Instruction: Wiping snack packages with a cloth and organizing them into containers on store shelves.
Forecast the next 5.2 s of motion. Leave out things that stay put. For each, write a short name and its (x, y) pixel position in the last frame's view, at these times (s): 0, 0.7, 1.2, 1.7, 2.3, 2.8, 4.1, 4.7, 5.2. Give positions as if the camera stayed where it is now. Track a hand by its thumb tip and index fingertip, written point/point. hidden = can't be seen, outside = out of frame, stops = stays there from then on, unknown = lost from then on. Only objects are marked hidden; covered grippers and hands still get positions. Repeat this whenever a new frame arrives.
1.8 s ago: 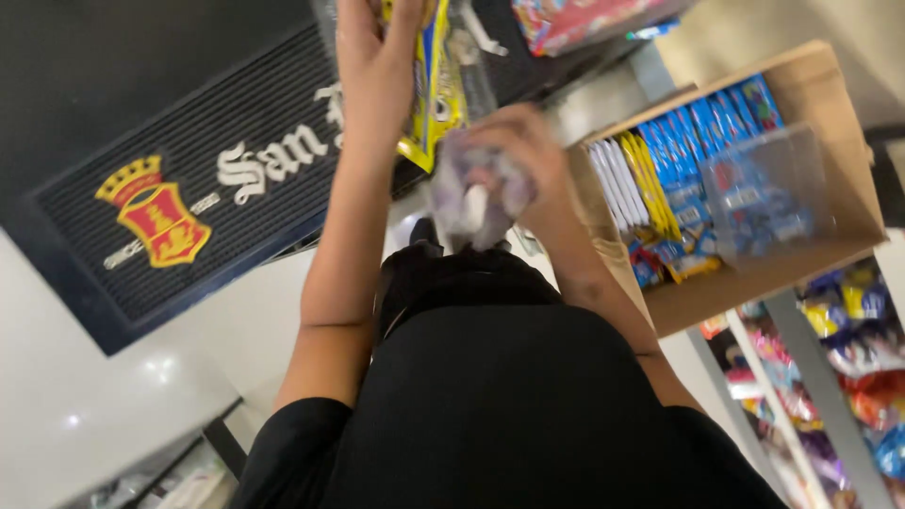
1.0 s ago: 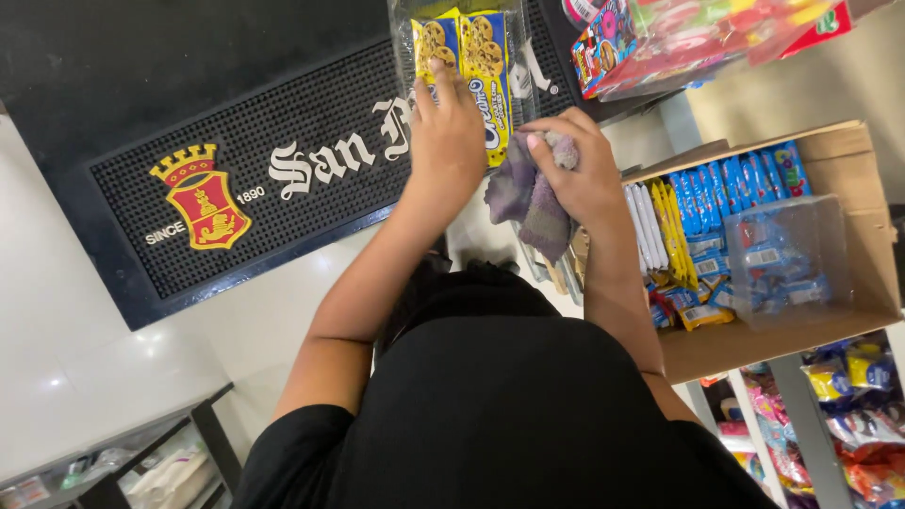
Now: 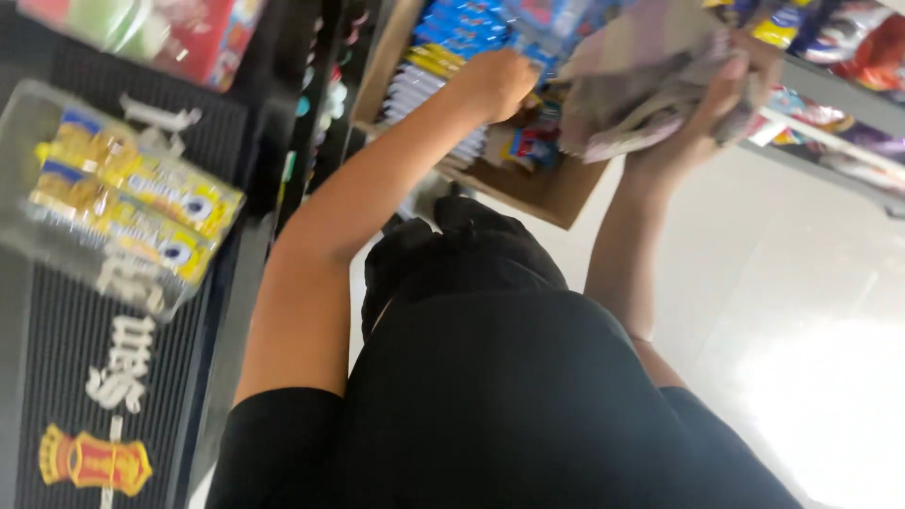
purple-grey cloth: (651, 82) (697, 112) (772, 154) (802, 165) (631, 203) (630, 194) (436, 182) (322, 233) (303, 235)
yellow Cream-O cookie pack: hidden (601, 105) (698, 173) (724, 174) (720, 110) (612, 100) (385, 71) (224, 184) (209, 169)
left hand: (526, 92)/(525, 77) (644, 48)/(651, 30) (751, 142)/(789, 88) (793, 168)/(814, 94) (806, 119)/(823, 45) (669, 31)/outside (365, 105)/(352, 39) (187, 194)/(109, 199) (249, 190)/(184, 162)
right hand: (734, 72)/(725, 51) (672, 138)/(725, 90) (746, 173)/(806, 131) (790, 162)/(837, 135) (617, 194)/(665, 188) (586, 154)/(627, 88) (415, 193)/(409, 124) (281, 213)/(258, 185) (273, 225)/(242, 193)

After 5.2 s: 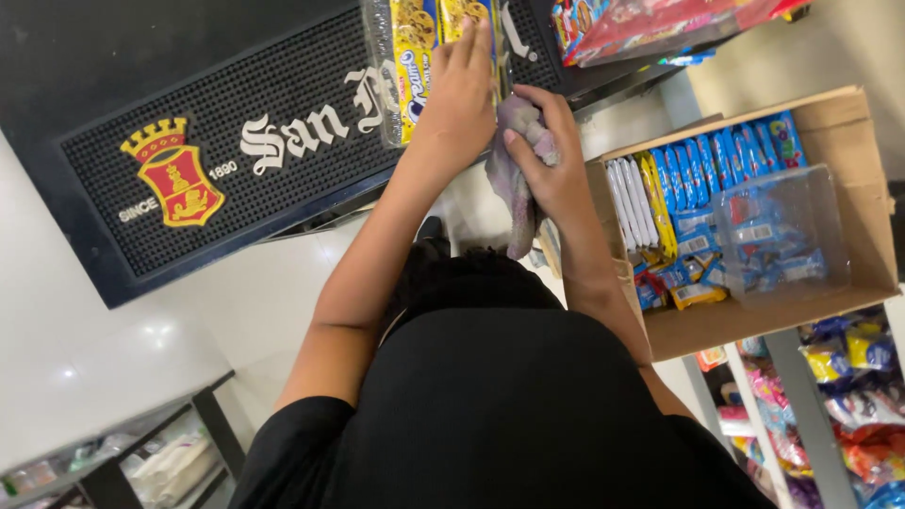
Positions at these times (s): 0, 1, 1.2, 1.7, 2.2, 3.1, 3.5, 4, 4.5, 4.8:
purple-grey cloth: (519, 163) (777, 274) (774, 285) (884, 329) (896, 327) (813, 290) (682, 263) (740, 231) (696, 143) (468, 204)
yellow Cream-O cookie pack: (467, 42) outside stops
yellow Cream-O cookie pack: hidden hidden (673, 220) (847, 306) (897, 296) (754, 281) (767, 181) (834, 154) (668, 128) (441, 30)
left hand: (489, 89)/(481, 26) (651, 207)/(679, 203) (663, 206)/(675, 205) (875, 311)/(886, 283) outside (828, 246)/(833, 233) (809, 188)/(846, 125) (750, 185)/(789, 117) (627, 193)/(637, 111) (449, 69)/outside
right hand: (510, 135)/(519, 94) (805, 265)/(832, 273) (804, 277)/(828, 282) (844, 352)/outside (875, 332)/outside (823, 275)/(854, 269) (712, 266)/(732, 256) (758, 198)/(787, 172) (702, 131)/(733, 77) (466, 177)/(462, 125)

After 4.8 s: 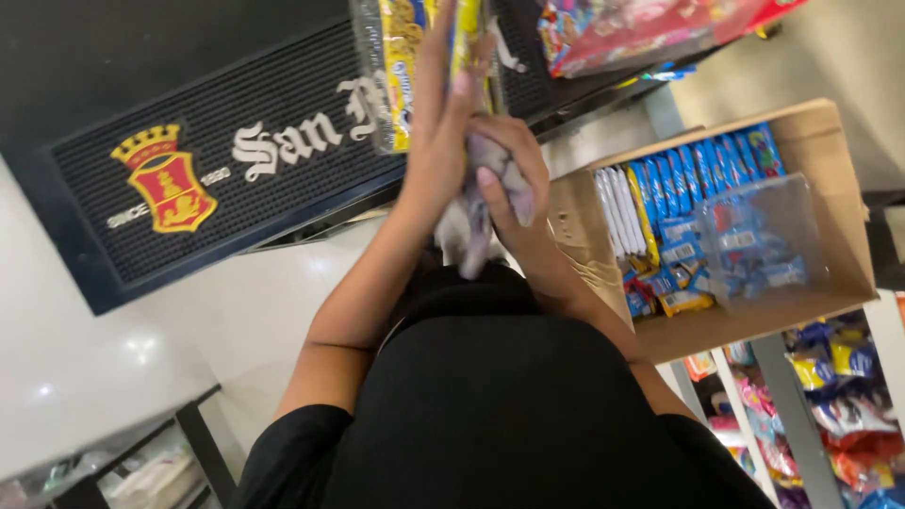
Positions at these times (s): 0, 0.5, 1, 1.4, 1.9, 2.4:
purple-grey cloth: (481, 198) (484, 119) (586, 128) (788, 235) (794, 280) (773, 217)
yellow Cream-O cookie pack: (464, 42) (403, 37) outside stops
yellow Cream-O cookie pack: hidden hidden hidden hidden (691, 212) (810, 147)
left hand: (469, 76)/(448, 13) (441, 88)/(407, 36) (521, 101)/(542, 35) (671, 182)/(697, 180) (675, 208)/(681, 193) (837, 144)/(849, 141)
right hand: (480, 173)/(477, 127) (495, 109)/(492, 82) (597, 121)/(607, 97) (834, 237)/(849, 224) (834, 289)/(841, 279) (748, 231)/(785, 208)

